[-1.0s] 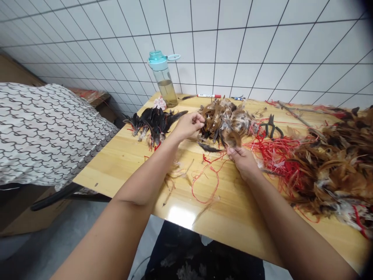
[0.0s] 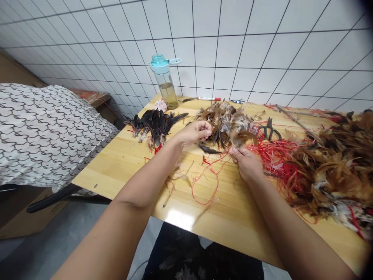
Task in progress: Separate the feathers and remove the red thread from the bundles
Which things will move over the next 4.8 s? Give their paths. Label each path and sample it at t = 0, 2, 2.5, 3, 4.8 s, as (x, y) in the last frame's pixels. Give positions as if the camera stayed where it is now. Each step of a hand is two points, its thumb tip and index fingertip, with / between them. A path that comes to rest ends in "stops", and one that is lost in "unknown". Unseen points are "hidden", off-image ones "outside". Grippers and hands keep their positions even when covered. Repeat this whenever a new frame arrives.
left hand: (215, 134)/(210, 132) (189, 135)/(192, 135) (208, 130)/(205, 127) (236, 143)/(229, 144) (227, 148)/(220, 150)

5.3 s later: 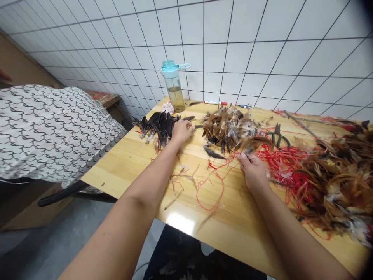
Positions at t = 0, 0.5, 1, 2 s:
small bunch of brown feathers: (249, 145) (247, 146) (244, 146) (236, 146)
short curved dark feather: (198, 126) (193, 136) stops
left hand: (192, 128)/(191, 127) (184, 125)/(185, 126) (180, 124)/(181, 122) (168, 117)/(167, 112)

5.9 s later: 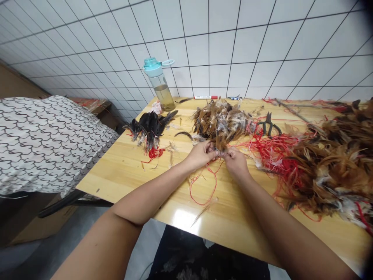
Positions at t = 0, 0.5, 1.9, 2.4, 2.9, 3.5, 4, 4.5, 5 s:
small bunch of brown feathers: (221, 143) (221, 143) (214, 155) (205, 141) (207, 142) (211, 150) (223, 144) (232, 135) (231, 135)
left hand: (220, 154)/(216, 152) (223, 153)/(217, 151) (218, 160)/(218, 159) (215, 148)/(215, 146) (218, 151)/(218, 151) (222, 156)/(216, 153) (221, 152)/(221, 146) (192, 138)/(198, 137) (191, 140)/(193, 140)
right hand: (222, 153)/(225, 160) (220, 153)/(221, 157) (220, 156)/(222, 164) (215, 156)/(213, 156) (215, 155)/(214, 159) (216, 156)/(215, 159) (219, 153)/(220, 158) (222, 149)/(223, 156) (223, 148)/(223, 154)

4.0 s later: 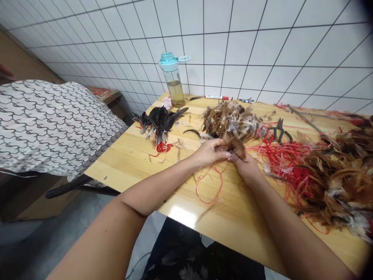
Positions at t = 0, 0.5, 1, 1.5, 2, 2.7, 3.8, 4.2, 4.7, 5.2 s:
small bunch of brown feathers: (234, 145) (243, 137) (242, 137) (248, 134) (242, 136) (231, 142) (244, 135) (242, 137) (241, 138) (233, 139)
long dark feather with pale base: (207, 138) (207, 138) (207, 138) (217, 147) (229, 146) hidden (220, 148) (221, 145) (230, 141) hidden
left hand: (232, 154)/(231, 147) (201, 136)/(207, 136) (200, 138)/(202, 138) (207, 146)/(213, 146) (220, 149)/(219, 151) (226, 153)/(221, 153) (208, 155)/(200, 156) (208, 149)/(205, 151) (229, 144)/(222, 148) (232, 152)/(222, 151)
right hand: (228, 154)/(228, 159) (232, 151)/(231, 157) (233, 150)/(232, 156) (236, 147)/(236, 153) (231, 150)/(230, 156) (227, 155)/(226, 158) (235, 149)/(234, 155) (233, 150)/(233, 156) (233, 149)/(231, 153) (229, 152)/(230, 159)

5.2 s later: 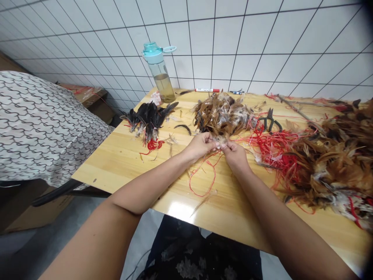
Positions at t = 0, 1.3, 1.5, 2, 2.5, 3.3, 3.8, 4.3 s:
long dark feather with pale base: hidden (211, 136) (204, 139) (207, 138) (207, 135) (207, 134) (208, 136) (222, 134)
left hand: (223, 144)/(213, 144) (223, 144)/(215, 139) (224, 148)/(219, 148) (221, 141)/(214, 137) (220, 139)/(213, 136) (221, 138)/(214, 137) stops
right hand: (221, 145)/(223, 152) (220, 147)/(218, 152) (222, 146)/(220, 152) (222, 146)/(221, 152) (222, 146)/(220, 151) (220, 146)/(217, 148) (218, 145)/(216, 148) (221, 146)/(220, 151)

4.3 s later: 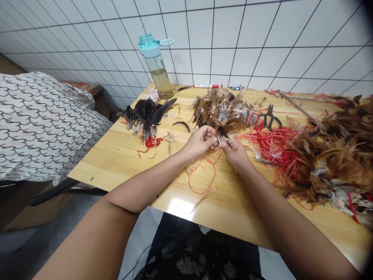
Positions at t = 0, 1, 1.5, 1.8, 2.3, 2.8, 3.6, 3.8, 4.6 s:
small bunch of brown feathers: (220, 128) (225, 132) (211, 127) (208, 128) (209, 128) (207, 127) (224, 131) (233, 128) (229, 128)
long dark feather with pale base: (221, 131) (211, 160) stops
left hand: (220, 140)/(215, 137) (225, 145)/(217, 145) (220, 136)/(214, 138) (218, 135)/(212, 140) (220, 136)/(213, 142) (219, 135)/(212, 140) (225, 141)/(219, 140) (224, 144)/(218, 146) (220, 138)/(212, 136)
right hand: (220, 143)/(219, 148) (219, 145)/(217, 151) (216, 145)/(213, 149) (217, 144)/(215, 147) (218, 144)/(214, 148) (219, 141)/(217, 143) (219, 144)/(219, 149) (223, 141)/(227, 149) (222, 140)/(220, 145)

